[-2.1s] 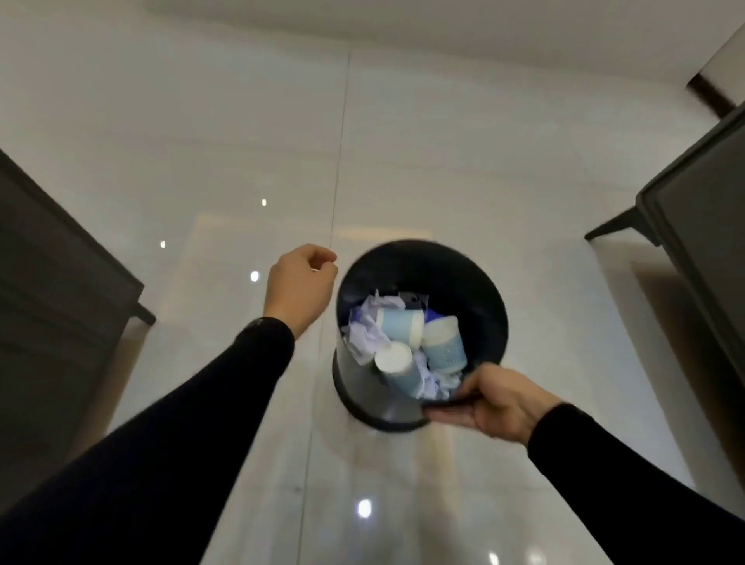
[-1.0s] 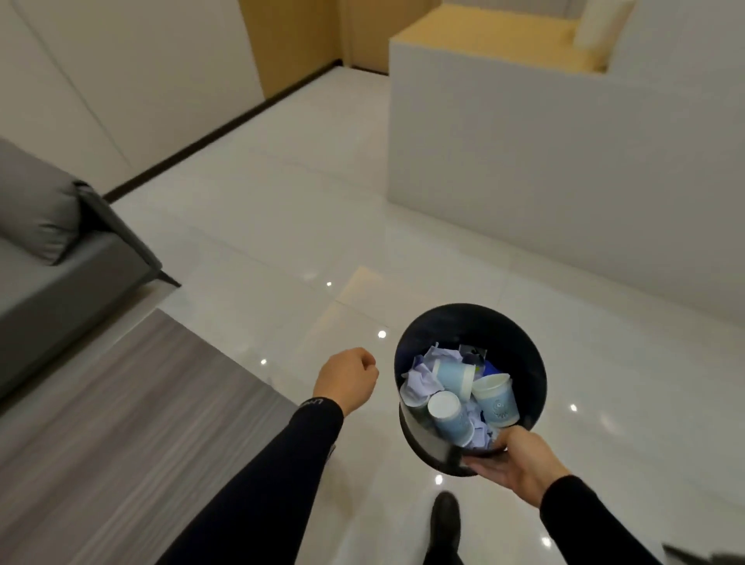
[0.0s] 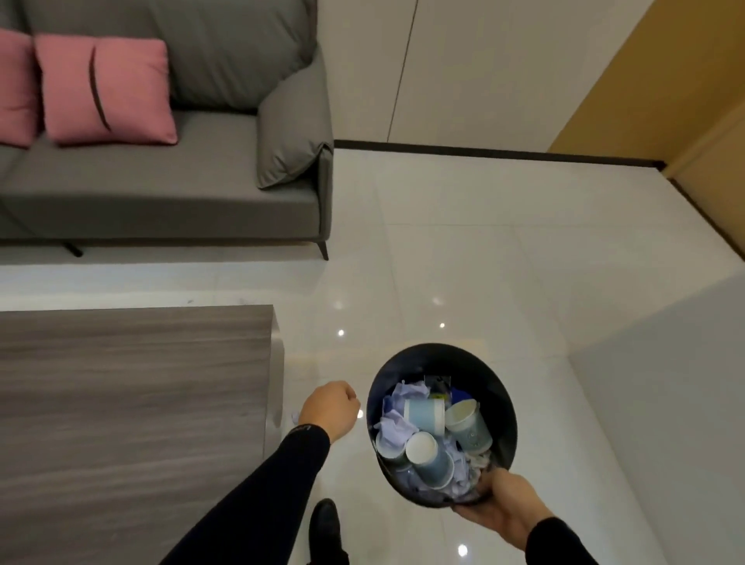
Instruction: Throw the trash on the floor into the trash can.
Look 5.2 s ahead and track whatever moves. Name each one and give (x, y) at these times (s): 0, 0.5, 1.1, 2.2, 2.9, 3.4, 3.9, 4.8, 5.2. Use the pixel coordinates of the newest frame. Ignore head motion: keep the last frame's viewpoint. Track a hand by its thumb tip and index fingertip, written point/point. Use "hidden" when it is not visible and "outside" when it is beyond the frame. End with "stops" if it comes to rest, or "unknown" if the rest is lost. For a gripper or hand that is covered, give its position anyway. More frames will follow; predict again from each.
black round trash can: (441, 424) (397, 347) (373, 355) (348, 321) (312, 253) (239, 257) (181, 293) (182, 307) (182, 307)
small folded white paper scrap: (296, 417) (296, 417) (296, 417) (338, 306) (312, 259) (242, 262) (188, 296) (189, 312) (189, 312)
left hand: (349, 398)/(354, 402) (333, 351)/(336, 357) (322, 401)/(314, 397) (343, 312)/(346, 306) (305, 273)/(300, 279) (258, 274)/(250, 276) (208, 299)/(208, 304) (212, 308)/(220, 303) (247, 295)/(252, 298)
right hand: (475, 502)/(460, 476) (445, 364)/(431, 355) (404, 363)/(397, 361) (379, 335)/(373, 335) (339, 242)/(334, 243) (257, 225)/(259, 226) (229, 247)/(225, 252) (230, 270)/(230, 276) (243, 289)/(237, 299)

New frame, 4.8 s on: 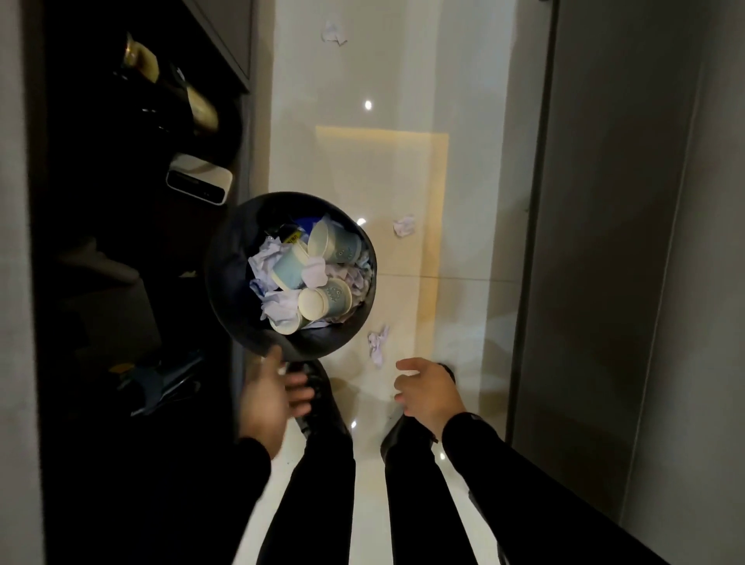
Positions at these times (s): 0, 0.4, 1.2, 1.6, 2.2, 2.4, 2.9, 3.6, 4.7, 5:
black round trash can: (292, 276) (292, 276) (292, 276) (292, 276) (292, 276) (292, 276) (292, 276) (302, 281) outside outside
small folded white paper scrap: (313, 273) (313, 273) (313, 273) (313, 273) (313, 273) (313, 273) (313, 273) (312, 271) outside outside
long crumpled white paper: (378, 345) (378, 345) (406, 277) (280, 267) hidden hidden hidden (266, 240) outside outside
small crumpled white paper: (404, 226) (404, 226) (404, 226) (404, 226) (404, 226) (403, 227) (380, 178) hidden hidden hidden
left hand: (281, 349)/(300, 361) (359, 381)/(361, 382) (342, 395)/(349, 393) (241, 264)/(249, 261) (307, 211)/(310, 202) (311, 207)/(315, 199) (274, 231)/(282, 220) (241, 278)/(249, 263) outside outside
right hand: (398, 381)/(394, 364) (382, 367)/(373, 340) (389, 293)/(381, 287) (281, 288)/(278, 283) (393, 217)/(389, 209) (393, 230)/(402, 214) (375, 178)/(381, 168) (372, 281)/(357, 278) outside outside

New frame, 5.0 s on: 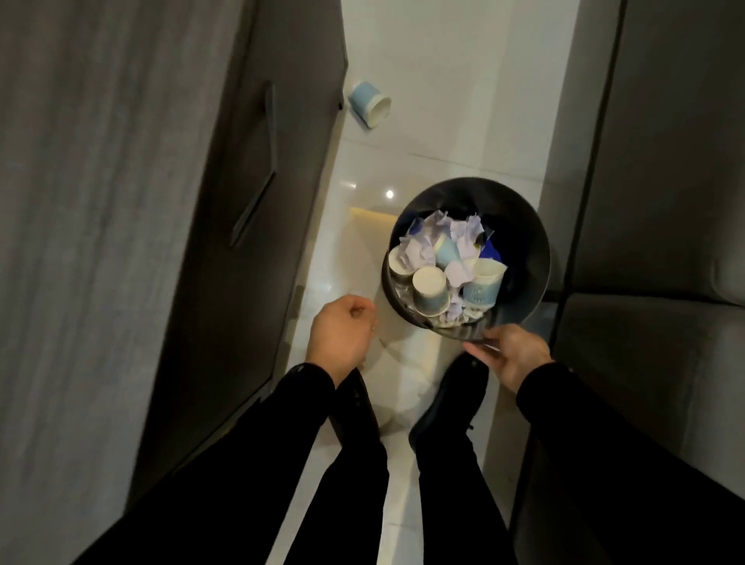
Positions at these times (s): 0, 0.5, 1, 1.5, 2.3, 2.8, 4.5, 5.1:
black round trash can: (467, 260) (475, 258) (475, 258) (468, 274) (550, 28) outside outside outside
small folded white paper scrap: (458, 274) (466, 268) (466, 268) (463, 277) (544, 38) outside hidden hidden
long crumpled white paper: (431, 230) (443, 220) (443, 220) (442, 222) hidden hidden hidden hidden
blue and white paper cup: (369, 104) (369, 104) (369, 104) (369, 104) (369, 104) (369, 104) outside outside
left hand: (365, 313)/(381, 312) (365, 318)/(371, 306) (357, 298)/(348, 288) (456, 277)/(462, 260) (393, 76)/(381, 77) (397, 94)/(387, 101) outside outside
right hand: (480, 337)/(480, 326) (516, 298)/(548, 282) (508, 267)/(511, 246) (492, 327)/(487, 327) (586, 65)/(576, 69) (538, 7)/(533, 1) outside outside

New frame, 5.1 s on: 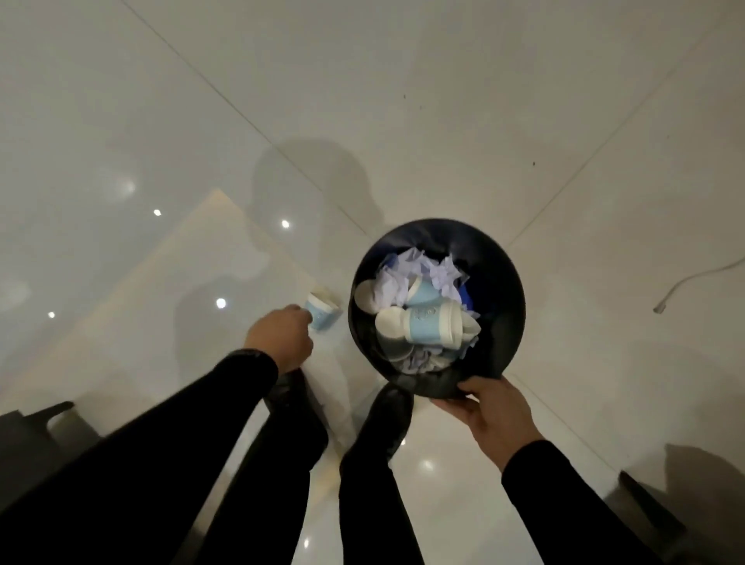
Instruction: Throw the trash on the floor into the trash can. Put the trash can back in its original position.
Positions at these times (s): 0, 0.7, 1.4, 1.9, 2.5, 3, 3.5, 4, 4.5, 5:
black round trash can: (436, 308) (421, 285) hidden hidden hidden hidden hidden hidden hidden hidden
blue and white paper cup: (433, 325) (424, 311) (583, 93) hidden hidden hidden hidden hidden hidden hidden
blue and white paper cup: (321, 309) (301, 262) hidden hidden hidden hidden hidden hidden hidden hidden
left hand: (303, 335)/(307, 318) (302, 270)/(299, 268) unknown
right hand: (459, 388)/(453, 362) (442, 357)/(442, 329) unknown

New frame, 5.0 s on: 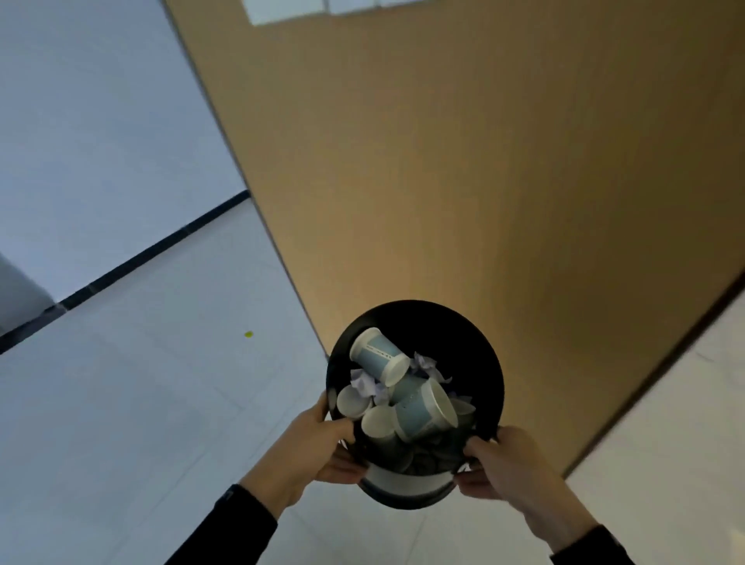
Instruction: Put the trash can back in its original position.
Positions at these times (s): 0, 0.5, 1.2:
black round trash can: (413, 401) (497, 447) (496, 473)
blue and white paper cup: (424, 410) (509, 465) (503, 489)
blue and white paper cup: (380, 356) (484, 417) (484, 455)
left hand: (354, 437)/(361, 403) (445, 472)/(455, 451) (468, 496)/(468, 476)
right hand: (465, 448)/(460, 452) (528, 498)/(534, 478) (505, 555)/(511, 547)

